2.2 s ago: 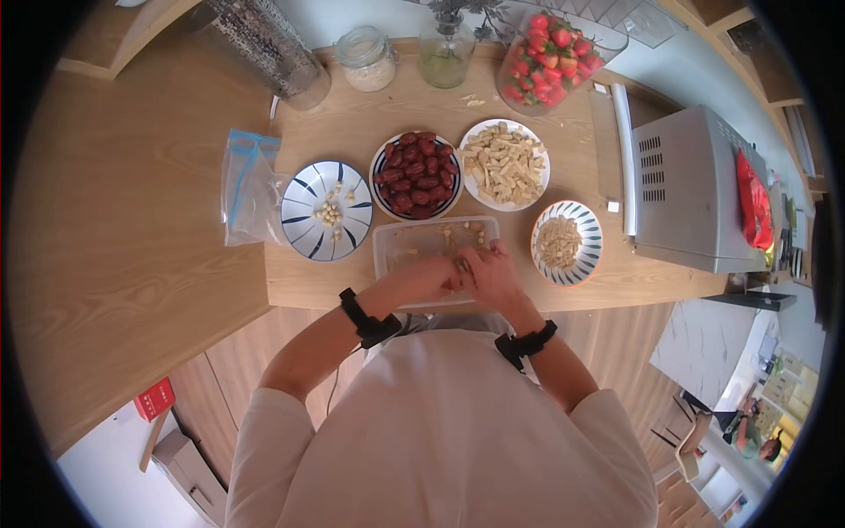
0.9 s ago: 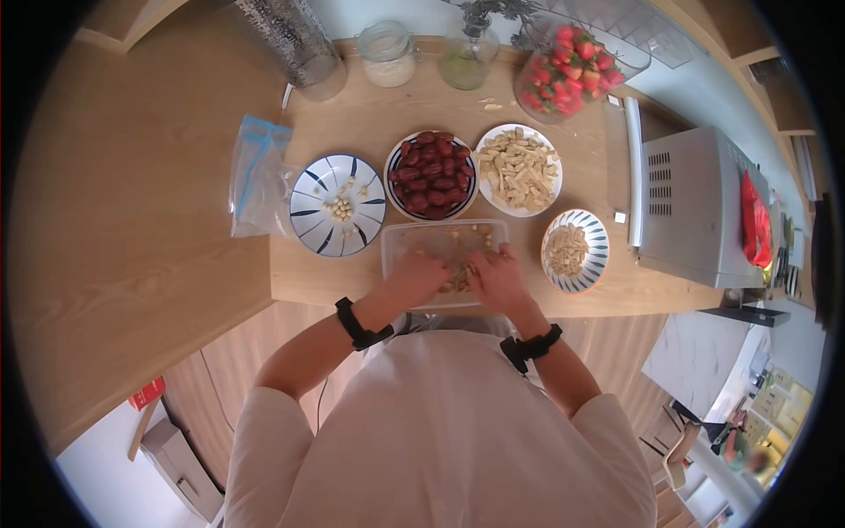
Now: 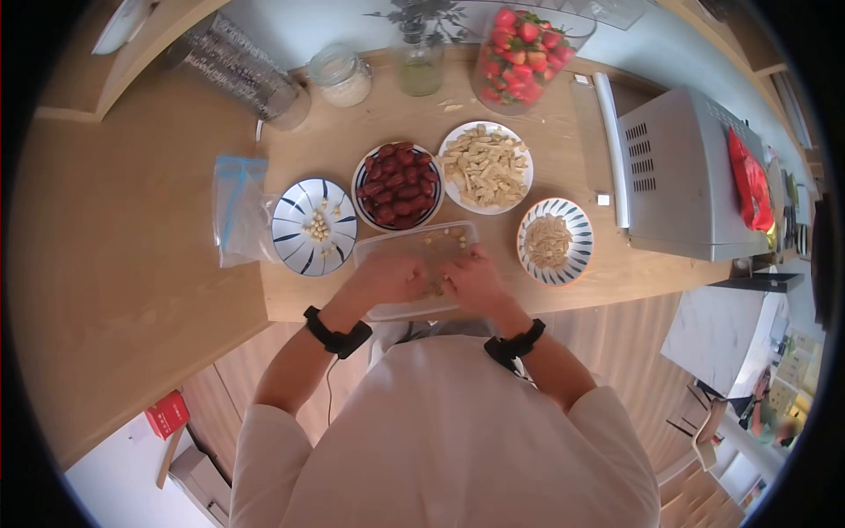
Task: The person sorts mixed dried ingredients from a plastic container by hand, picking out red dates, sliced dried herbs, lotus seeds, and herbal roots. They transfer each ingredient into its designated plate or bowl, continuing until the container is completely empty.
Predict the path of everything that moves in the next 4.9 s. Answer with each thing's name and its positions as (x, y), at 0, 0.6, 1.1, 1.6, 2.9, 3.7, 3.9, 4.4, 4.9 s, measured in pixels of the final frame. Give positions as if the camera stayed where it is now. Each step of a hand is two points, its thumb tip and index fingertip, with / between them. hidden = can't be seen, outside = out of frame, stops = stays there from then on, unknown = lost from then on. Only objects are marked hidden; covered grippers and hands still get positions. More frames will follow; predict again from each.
left hand: (419, 280)/(414, 278) (463, 167)/(460, 161) (362, 259)/(351, 244) (366, 271)/(356, 254) (367, 267)/(356, 245) (366, 268)/(357, 245) (369, 267)/(358, 245) stops
right hand: (446, 280)/(445, 273) (445, 284)/(443, 274) (446, 271)/(441, 265) (448, 284)/(450, 268) (492, 179)/(491, 162) (460, 277)/(461, 277) (454, 273)/(456, 273) (438, 270)/(440, 266) (432, 272)/(433, 268)

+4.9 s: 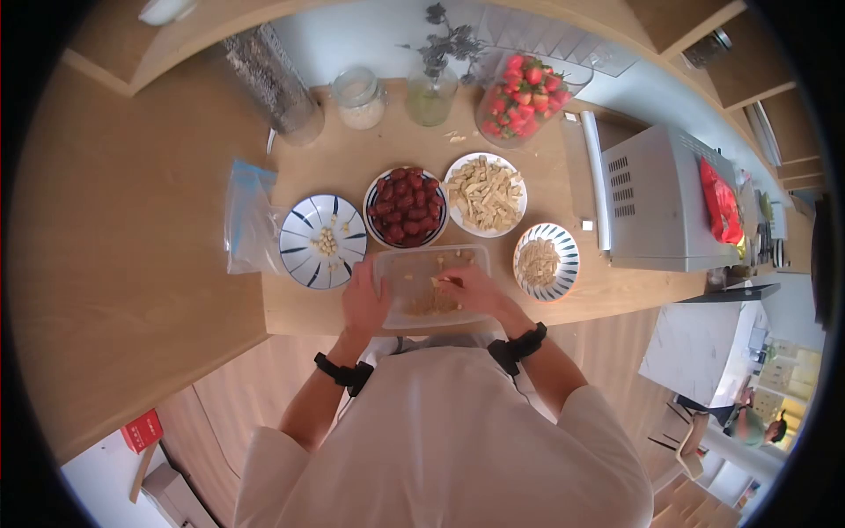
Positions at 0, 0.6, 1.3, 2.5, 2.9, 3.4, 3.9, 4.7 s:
left hand: (383, 278)/(376, 256) (454, 276)/(451, 271) (432, 292)/(429, 290) (477, 290)/(476, 272) (478, 302)/(471, 296) (470, 302)/(465, 298) (471, 303)/(464, 300) (355, 246)/(368, 247)
right hand: (439, 286)/(439, 284) (463, 282)/(460, 277) (501, 195)/(497, 182) (493, 276)/(497, 273) (487, 275)/(491, 270) (477, 272)/(479, 264) (478, 271)/(480, 266) (476, 275)/(483, 270)

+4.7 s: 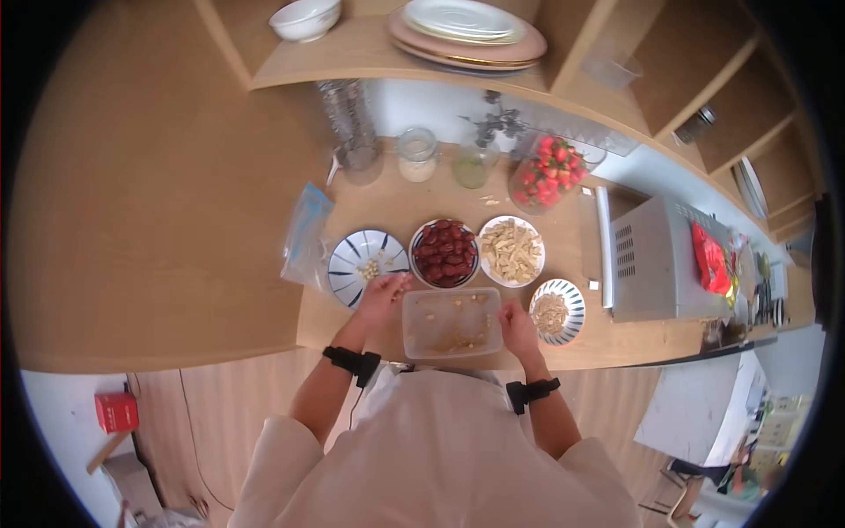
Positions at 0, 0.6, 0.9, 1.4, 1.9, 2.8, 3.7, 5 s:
left hand: (402, 276)/(411, 280) (357, 271)/(366, 275) (358, 285)/(370, 271) (435, 310)/(444, 305) (474, 327)/(476, 320) (416, 300)/(416, 294) (487, 329)/(484, 316) (495, 334)/(491, 334)
right hand: (498, 315)/(504, 311) (497, 337)/(503, 332) (497, 342)/(502, 339) (496, 341)/(498, 337) (473, 333)/(472, 319) (541, 305)/(542, 302) (499, 321)/(502, 326) (499, 320)/(505, 327)

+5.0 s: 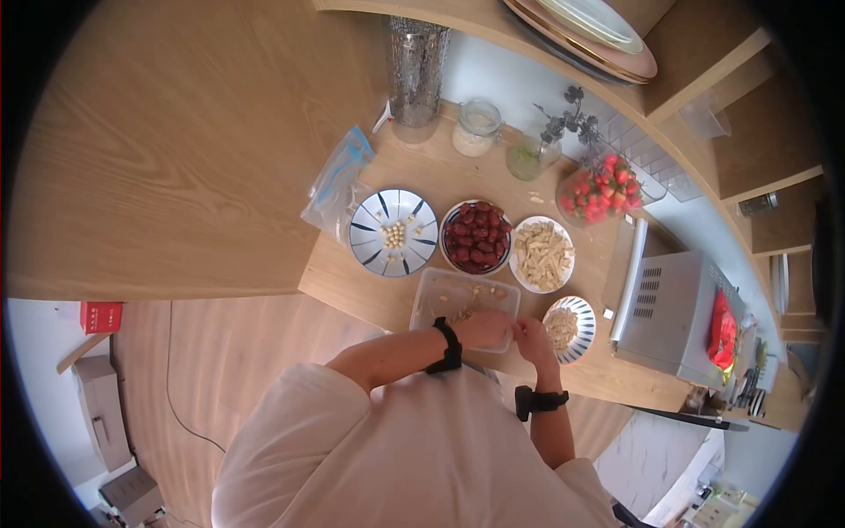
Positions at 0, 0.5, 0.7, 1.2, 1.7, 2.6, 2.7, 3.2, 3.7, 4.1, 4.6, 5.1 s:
left hand: (504, 335)/(500, 334) (501, 329)/(499, 328) (502, 332)/(500, 330) (500, 320)/(497, 315) (444, 279)/(446, 273) (395, 243)/(392, 239) (395, 243)/(393, 239) (454, 326)/(457, 321) (430, 320)/(433, 314) (451, 327)/(448, 321) (467, 332)/(462, 325) (486, 323)/(487, 317)
right hand: (512, 323)/(515, 330) (513, 322)/(515, 328) (514, 322)/(517, 328) (513, 321)/(515, 327) (513, 321)/(517, 329) (515, 322)/(518, 330) (514, 322)/(517, 329) (514, 323)/(515, 327) (515, 323)/(513, 330) (515, 323)/(514, 331) (514, 323)/(516, 327) (510, 317)/(511, 312)

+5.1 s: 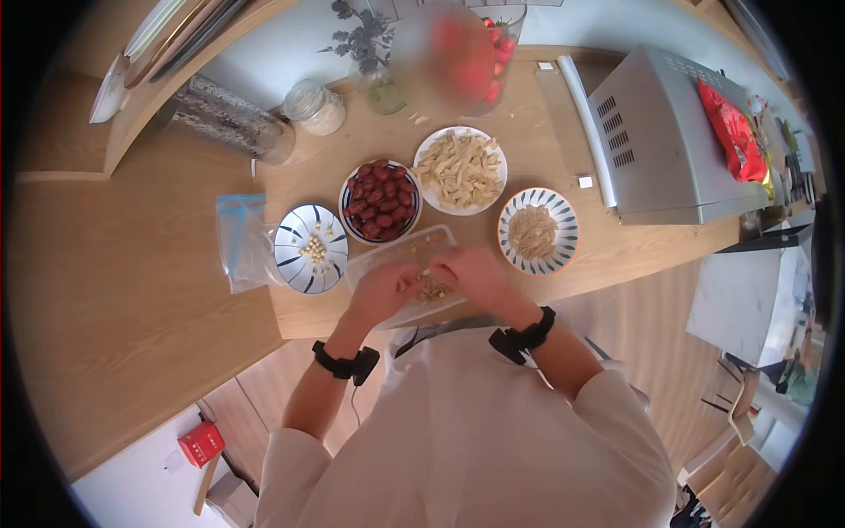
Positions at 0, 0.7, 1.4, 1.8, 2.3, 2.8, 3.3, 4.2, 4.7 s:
left hand: (420, 287)/(420, 279) (370, 289)/(369, 284) (443, 254)/(443, 239) (406, 257)/(400, 247) (367, 228)/(356, 219) (358, 282)/(341, 271) (359, 281)/(343, 270) (377, 284)/(370, 272) (420, 283)/(423, 270)
right hand: (435, 269)/(435, 262) (468, 198)/(476, 182) (450, 252)/(454, 247) (443, 269)/(441, 256) (450, 264)/(449, 257) (395, 284)/(391, 273) (392, 278)/(393, 276) (455, 257)/(468, 253) (457, 254)/(471, 259)

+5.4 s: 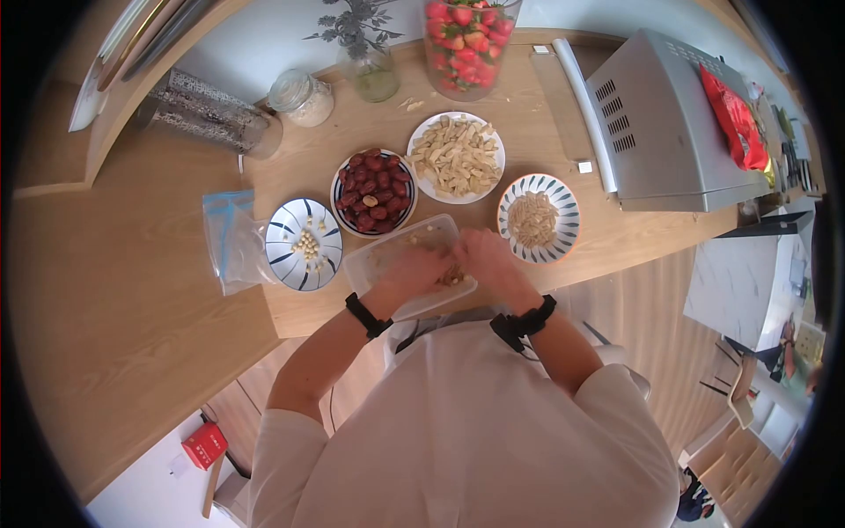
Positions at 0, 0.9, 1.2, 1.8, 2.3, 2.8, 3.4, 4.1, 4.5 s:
clear plastic container: (411, 267) (412, 268) (433, 266) stops
pinch of thin dried herbal roots: (444, 276) (443, 277) (451, 259) (537, 210) (533, 217) hidden hidden hidden hidden
left hand: (439, 285)/(452, 258) (442, 281)/(442, 270) (459, 262)/(457, 251) (546, 216)/(542, 206) (541, 212)/(539, 211) (525, 214)/(524, 213) (500, 220)/(499, 213) (465, 287)/(457, 256) (469, 281)/(460, 249)
right hand: (457, 243)/(467, 247) (458, 242)/(471, 247) (482, 247)/(495, 250) (549, 240)/(559, 245) (553, 236)/(559, 237) (536, 232)/(536, 231) (529, 232)/(533, 230) (510, 164)/(509, 160) (517, 226)/(519, 223)

